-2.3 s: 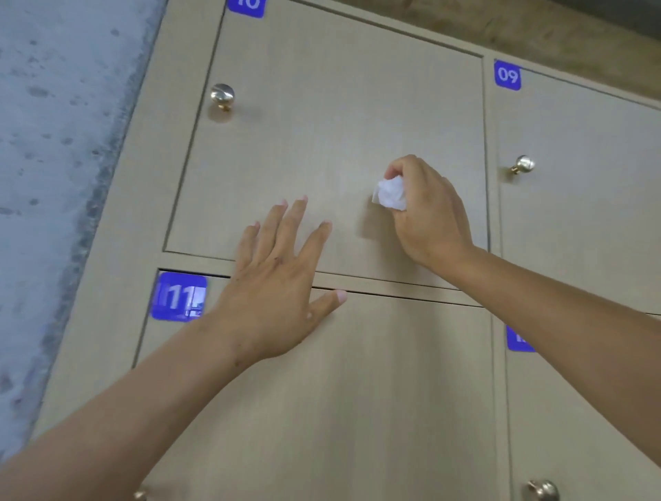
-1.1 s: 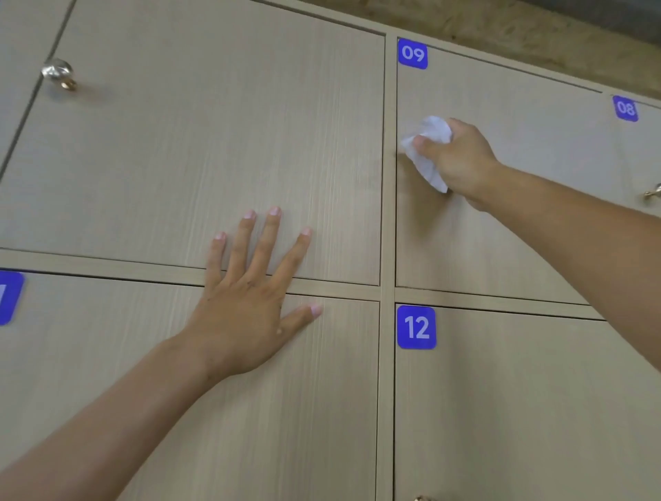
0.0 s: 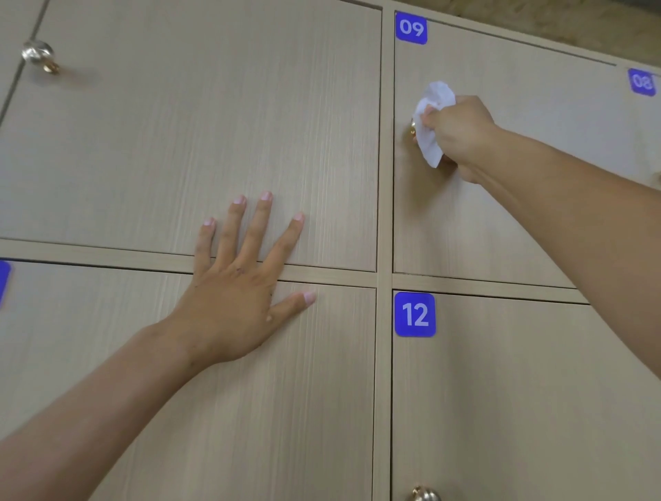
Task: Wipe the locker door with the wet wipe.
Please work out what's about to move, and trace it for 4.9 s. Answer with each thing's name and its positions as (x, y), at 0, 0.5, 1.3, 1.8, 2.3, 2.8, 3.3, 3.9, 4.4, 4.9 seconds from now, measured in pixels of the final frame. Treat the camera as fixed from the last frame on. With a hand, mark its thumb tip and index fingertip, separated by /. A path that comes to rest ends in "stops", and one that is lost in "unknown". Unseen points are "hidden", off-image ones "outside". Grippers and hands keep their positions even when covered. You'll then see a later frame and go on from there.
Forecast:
white wet wipe: (434, 121) (428, 117) (407, 118) (403, 108) (415, 112) (434, 116) (439, 186) (436, 442) outside outside
left hand: (313, 289)/(297, 213) (313, 289)/(297, 213) (312, 289)/(296, 215) (312, 289)/(296, 214) (313, 290)/(296, 213) (314, 289)/(297, 211) (341, 345)/(334, 257) (353, 474)/(344, 369) outside/(333, 385) (353, 500)/(333, 383)
right hand: (428, 112)/(418, 114) (425, 115)/(420, 97) (419, 119)/(431, 107) (413, 107)/(428, 123) (418, 104)/(435, 136) (438, 105)/(431, 140) (440, 166)/(449, 159) (425, 408)/(442, 430) outside outside

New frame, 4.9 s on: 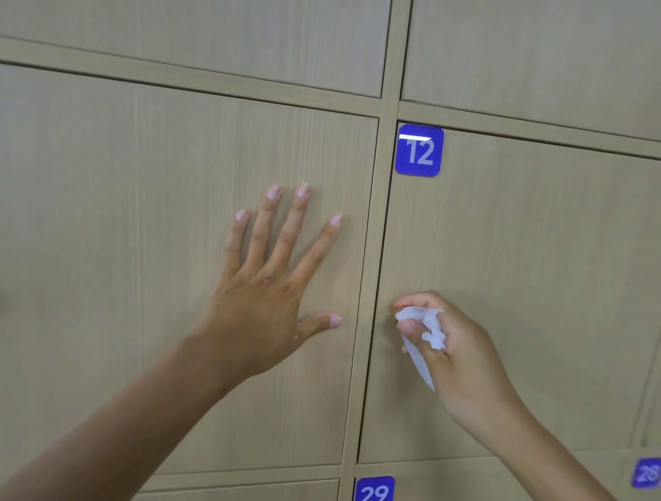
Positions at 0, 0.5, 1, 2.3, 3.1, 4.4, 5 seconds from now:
white wet wipe: (421, 337) (430, 338) (423, 333) (392, 325) (386, 324) (422, 405) outside
left hand: (340, 312)/(326, 217) (341, 312)/(327, 217) (341, 312)/(327, 217) (341, 312)/(327, 217) (341, 311)/(328, 216) (323, 397)/(319, 307) outside/(322, 422)
right hand: (402, 317)/(396, 321) (414, 307)/(398, 320) (403, 303)/(398, 313) (417, 309)/(401, 300) (410, 291)/(407, 304) (438, 387)/(435, 386) outside

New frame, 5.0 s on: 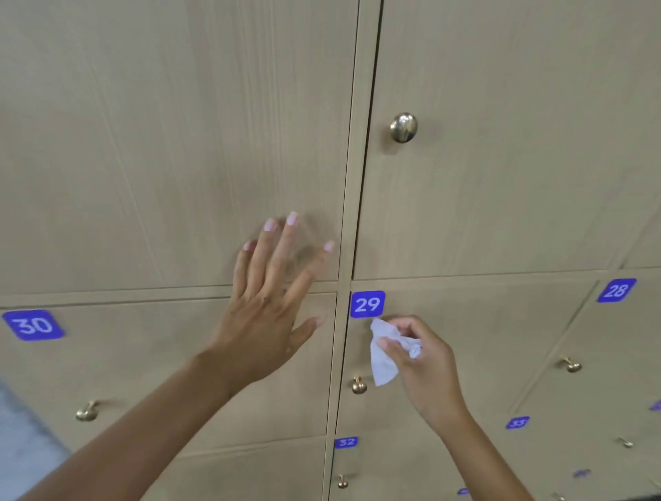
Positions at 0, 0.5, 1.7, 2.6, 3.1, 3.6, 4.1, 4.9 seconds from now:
white wet wipe: (389, 349) (376, 400) (357, 392) (361, 386) (354, 386) (356, 383) (348, 385) (352, 388)
left hand: (318, 313)/(317, 240) (303, 331)/(315, 259) stops
right hand: (382, 338)/(385, 336) (375, 401)/(380, 398) (356, 387)/(368, 392) (358, 383)/(373, 386) (360, 377)/(356, 406) (365, 382)/(349, 394) (361, 376)/(358, 392) (362, 374)/(354, 410)

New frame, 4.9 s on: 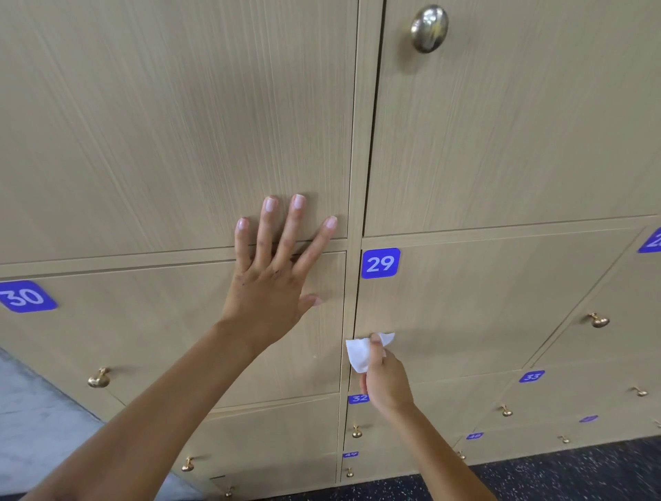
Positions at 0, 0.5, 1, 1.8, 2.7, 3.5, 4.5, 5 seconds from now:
white wet wipe: (365, 350) (367, 367) (369, 371) (231, 371) (95, 399) (96, 398) (92, 392) (88, 394)
left hand: (313, 295)/(322, 216) (313, 294)/(320, 215) (296, 306)/(297, 232) (120, 345)/(76, 281) (31, 343)/outside (44, 344)/outside stops
right hand: (374, 336)/(367, 371) (370, 354)/(380, 364) (372, 363)/(384, 386) (226, 371)/(233, 380) (118, 401)/(96, 372) (119, 400)/(94, 379) (105, 396)/(87, 381) (99, 398)/(89, 421)

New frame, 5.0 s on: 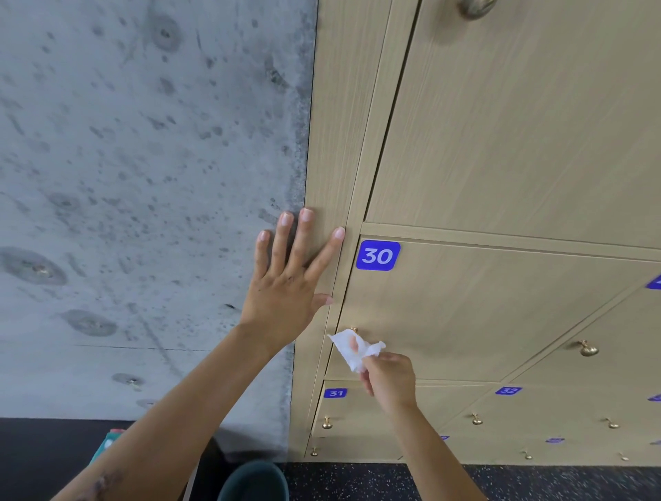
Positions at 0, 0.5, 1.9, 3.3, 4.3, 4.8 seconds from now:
white wet wipe: (354, 349) (351, 336) (353, 335) (559, 357) outside outside
left hand: (326, 298)/(331, 223) (328, 296)/(332, 224) (327, 297)/(332, 223) (509, 312)/(503, 281) outside outside
right hand: (360, 354)/(369, 374) (351, 335)/(338, 338) (341, 331)/(339, 346) (567, 361)/(525, 351) outside outside

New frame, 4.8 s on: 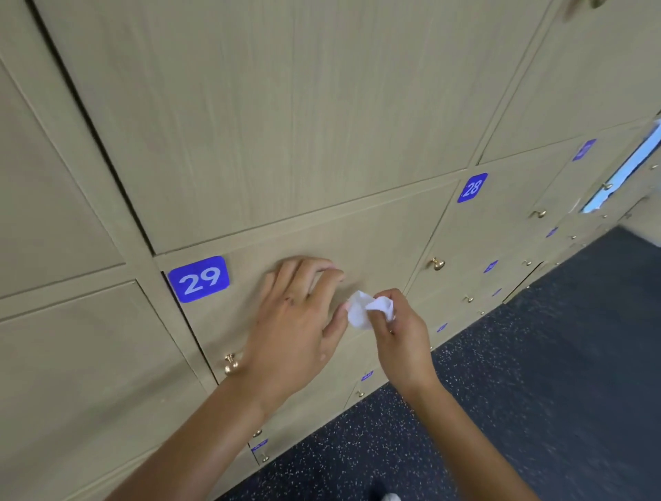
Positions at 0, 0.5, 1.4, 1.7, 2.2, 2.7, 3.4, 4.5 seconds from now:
white wet wipe: (367, 309) (424, 283) (437, 276) (432, 275) (434, 277) (438, 276) (437, 271) (434, 264)
left hand: (342, 300)/(336, 281) (409, 262)/(398, 238) (423, 247)/(424, 187) (417, 247)/(423, 185) stops
right hand: (375, 307)/(371, 312) (424, 271)/(428, 287) (452, 277)/(438, 256) (448, 275)/(433, 263) (443, 274)/(433, 264) (447, 274)/(435, 263) (446, 274)/(444, 260) (434, 258)/(427, 272)

